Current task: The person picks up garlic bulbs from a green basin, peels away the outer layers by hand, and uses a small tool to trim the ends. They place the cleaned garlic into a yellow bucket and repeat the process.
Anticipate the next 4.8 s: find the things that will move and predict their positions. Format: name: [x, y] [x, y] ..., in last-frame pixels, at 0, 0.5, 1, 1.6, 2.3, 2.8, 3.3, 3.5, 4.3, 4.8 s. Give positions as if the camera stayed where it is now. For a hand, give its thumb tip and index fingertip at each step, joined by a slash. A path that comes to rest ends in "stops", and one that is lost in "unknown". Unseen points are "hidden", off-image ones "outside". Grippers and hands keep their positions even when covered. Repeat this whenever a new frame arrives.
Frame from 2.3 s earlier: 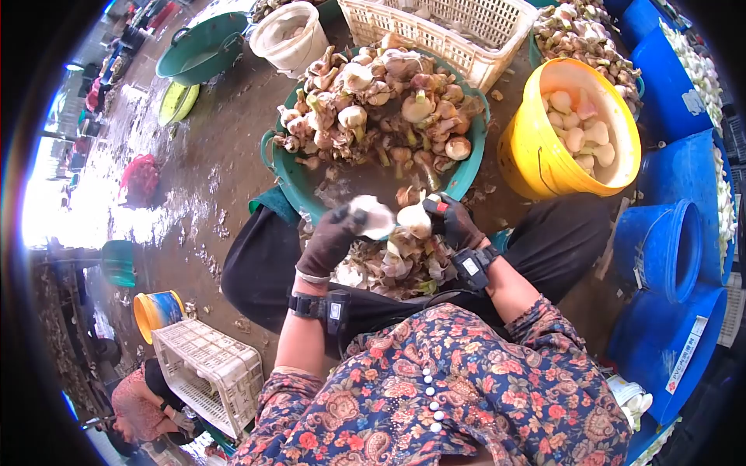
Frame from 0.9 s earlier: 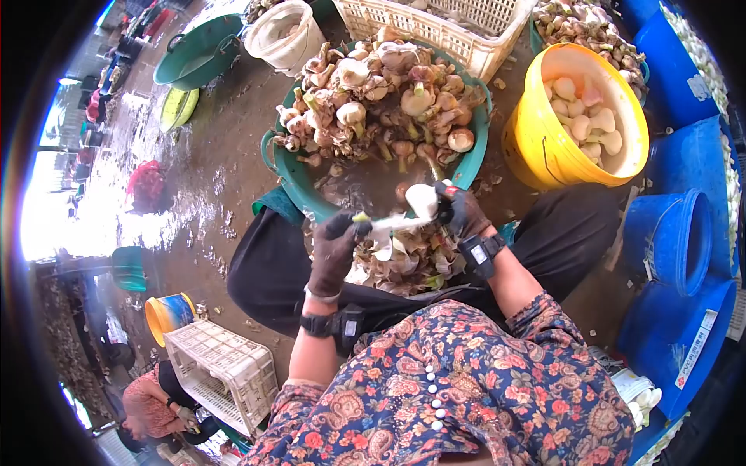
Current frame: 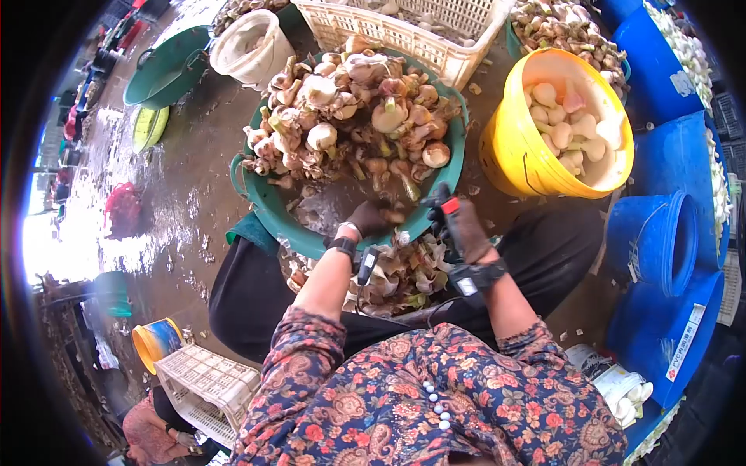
small trimming knife: [446, 200] [407, 233] [411, 226] [395, 266] [422, 215] [447, 184] [411, 222] [406, 227] [397, 257] [406, 235]
garlic bulb: [394, 216] [387, 235] [385, 234] [373, 244] [402, 227] hidden hidden hidden hidden hidden
garlic bulb: hidden hidden hidden hidden [366, 218] [384, 209] [387, 235] [385, 240] [390, 246] [379, 242]
left hand: [393, 223]/[393, 203] [398, 248]/[390, 220] [391, 245]/[375, 215] [356, 231]/[361, 224] [345, 255]/[331, 248] [382, 221]/[370, 201] [397, 251]/[384, 220] [393, 256]/[382, 221] [382, 250]/[379, 239] [354, 240]/[360, 237]
right hand: [445, 190]/[429, 206] [400, 222]/[403, 231] [403, 216]/[389, 237] [384, 260]/[382, 236] [418, 206]/[404, 213] [449, 165]/[417, 195] [401, 214]/[404, 230] [398, 220]/[404, 233] [388, 252]/[388, 240] [397, 227]/[396, 219]

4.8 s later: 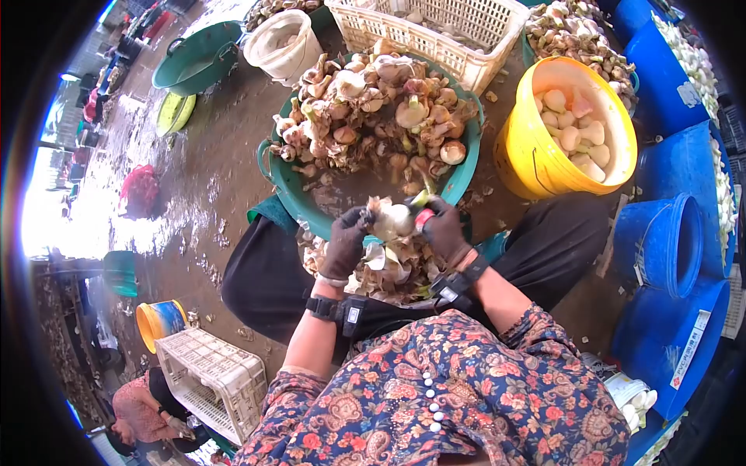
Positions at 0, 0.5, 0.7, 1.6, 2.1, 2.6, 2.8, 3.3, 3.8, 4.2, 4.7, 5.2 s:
small trimming knife: [423, 217] [437, 205] [433, 219] [426, 209] [430, 214] [425, 223] [426, 220] [415, 229] [432, 215] [425, 222] [431, 217] [417, 229]
garlic bulb: [397, 219] [415, 216] [414, 229] hidden hidden hidden hidden hidden hidden hidden hidden hidden
garlic bulb: hidden hidden [411, 187] [411, 212] [408, 214] [407, 226] [405, 221] [403, 227] [404, 218] [401, 228] stops
left hand: [374, 217]/[379, 216] [391, 231]/[377, 226] [404, 204]/[395, 195] [422, 225]/[410, 196] [417, 228]/[407, 207] [395, 221]/[396, 225] [382, 209]/[388, 218] [383, 218]/[388, 224] [412, 236]/[395, 202] [412, 242]/[399, 226] [399, 233]/[399, 234] [398, 233]/[393, 229]
right hand: [415, 208]/[414, 201] [433, 197]/[428, 210] [427, 211]/[428, 221] [424, 207]/[430, 208] [424, 198]/[406, 221] [411, 217]/[404, 222] [413, 213]/[404, 222] [404, 223]/[397, 224] [424, 206]/[400, 211] [413, 214]/[409, 213] [419, 206]/[407, 216] [404, 224]/[404, 229]

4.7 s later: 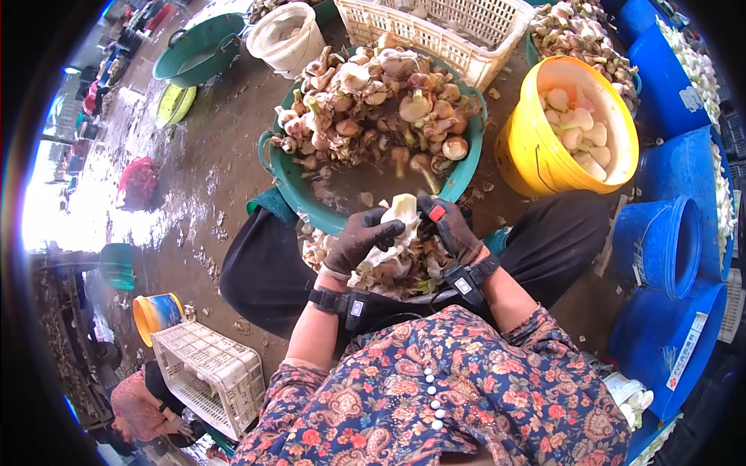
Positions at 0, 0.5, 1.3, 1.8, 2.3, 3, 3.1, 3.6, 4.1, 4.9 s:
small trimming knife: [434, 211] [419, 223] [449, 193] [438, 199] [446, 200] [530, 155] [497, 170] [433, 199] [429, 208] [422, 212]
garlic bulb: [401, 216] [402, 222] [426, 202] [418, 211] [427, 198] [585, 56] [585, 56] hidden hidden hidden
garlic bulb: hidden hidden hidden hidden hidden hidden hidden [415, 204] [409, 215] [403, 218]
left hand: [402, 225]/[401, 227] [401, 226]/[395, 222] [361, 240]/[369, 233] [400, 234]/[402, 231] [417, 227]/[398, 216] [430, 177]/[427, 154] [432, 180]/[430, 159] [429, 217]/[417, 191] [423, 226]/[408, 197] [403, 222]/[400, 211]
right hand: [422, 199]/[409, 209] [407, 217]/[406, 223] [439, 183]/[429, 193] [429, 195]/[418, 199] [437, 191]/[420, 195] [534, 140]/[486, 142] [500, 152]/[466, 167] [430, 193]/[436, 201] [421, 202]/[427, 213] [412, 207]/[409, 212]

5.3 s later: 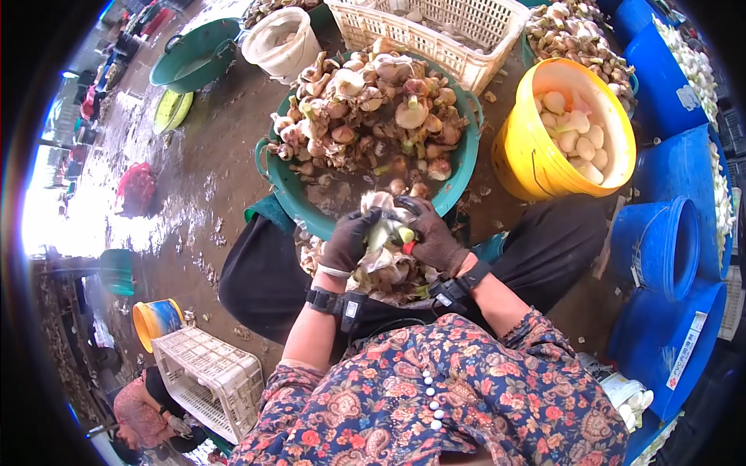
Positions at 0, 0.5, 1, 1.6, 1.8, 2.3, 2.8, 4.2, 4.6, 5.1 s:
small trimming knife: [409, 245] [455, 196] [504, 174] [416, 214] [426, 214] [424, 209] [421, 228] [455, 184] [426, 209] [436, 205]
garlic bulb: [390, 225] [436, 212] [603, 156] stops
garlic bulb: hidden hidden hidden [401, 212] [404, 208] [413, 225] [390, 214] hidden hidden hidden
garlic bulb: hidden hidden hidden hidden hidden hidden hidden [425, 192] [410, 218] [417, 214]
left hand: [375, 212]/[383, 216] [302, 240]/[307, 220] [399, 203]/[397, 196] [411, 224]/[401, 203] [405, 223]/[406, 212] [407, 233]/[402, 222] [379, 219]/[378, 205] [438, 195]/[433, 190] [426, 228]/[416, 205] [422, 229]/[414, 204]
right hand: [399, 238]/[394, 212] [452, 189]/[428, 199] [504, 162]/[463, 180] [415, 208]/[421, 213] [416, 205]/[416, 217] [414, 196]/[405, 223] [409, 221]/[400, 197] [451, 175]/[449, 188] [422, 202]/[428, 209] [429, 192]/[407, 214]

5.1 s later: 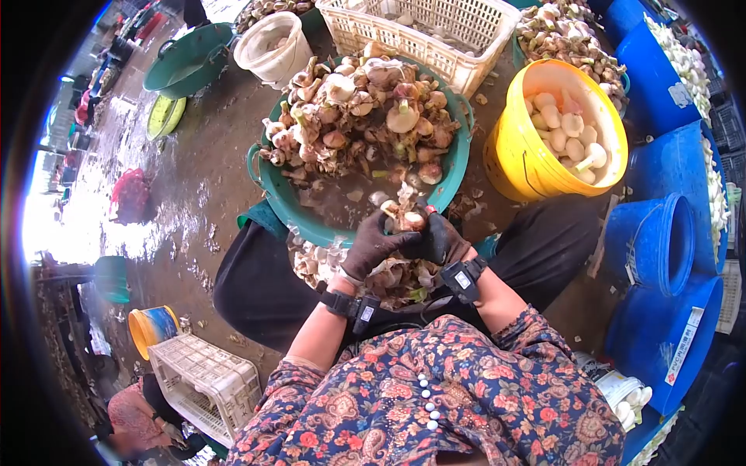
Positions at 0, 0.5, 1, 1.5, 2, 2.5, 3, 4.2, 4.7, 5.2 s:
small trimming knife: [428, 209] [419, 215] [411, 222] [440, 205] [480, 174] [436, 185] [410, 214] [409, 214] [441, 192] [497, 168]
garlic bulb: [409, 218] [401, 228] [390, 223] [419, 205] [450, 180] [593, 114] stops
garlic bulb: hidden hidden hidden hidden [394, 171] [404, 180] [391, 220] [383, 218] [418, 197] [613, 126]
left hand: [414, 233]/[406, 208] [390, 219]/[394, 216] [366, 214]/[374, 210] [296, 242]/[306, 241] [384, 190]/[386, 200] [414, 192]/[408, 186] [404, 236]/[390, 214] [363, 212]/[370, 209] [362, 273]/[346, 268] [416, 197]/[400, 177]
right hand: [421, 195]/[398, 218] [407, 212]/[399, 210] [396, 224]/[398, 219] [431, 198]/[418, 194] [475, 168]/[448, 160] [431, 182]/[431, 182] [403, 207]/[407, 214] [398, 215]/[398, 203] [433, 185]/[416, 187] [502, 155]/[464, 159]

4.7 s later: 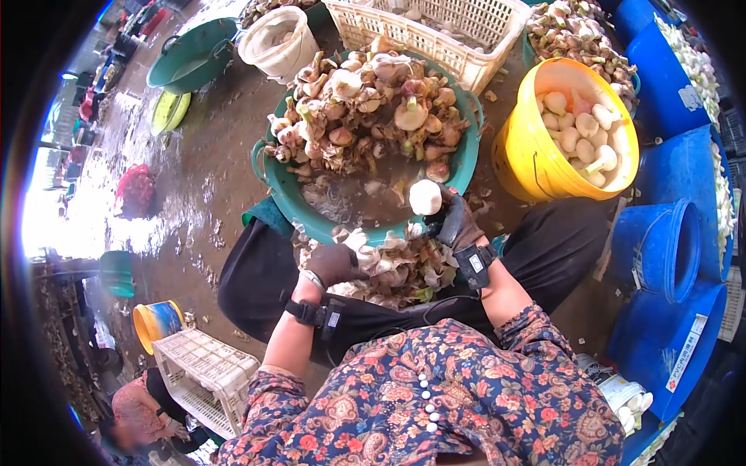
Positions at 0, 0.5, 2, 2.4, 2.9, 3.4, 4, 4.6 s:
small trimming knife: [449, 192] [507, 169] hidden [398, 260] [411, 223] [447, 194] [482, 178] [430, 219]
garlic bulb: [425, 197] [626, 130] hidden hidden hidden hidden hidden hidden
garlic bulb: hidden [416, 187] [387, 230] [383, 249] [384, 230] [424, 205] hidden hidden
left hand: [368, 274]/[352, 267] [423, 196]/[408, 175] [400, 234]/[377, 214] [385, 235]/[382, 225] [365, 221]/[374, 221] [365, 257]/[356, 247] [445, 178]/[434, 183] [407, 241]/[394, 219]
right hand: [441, 185]/[424, 187] [512, 156]/[474, 159] [383, 241]/[378, 236] [379, 258]/[360, 242] [399, 223]/[397, 217] [443, 190]/[422, 193] [479, 174]/[471, 180] [419, 210]/[423, 227]

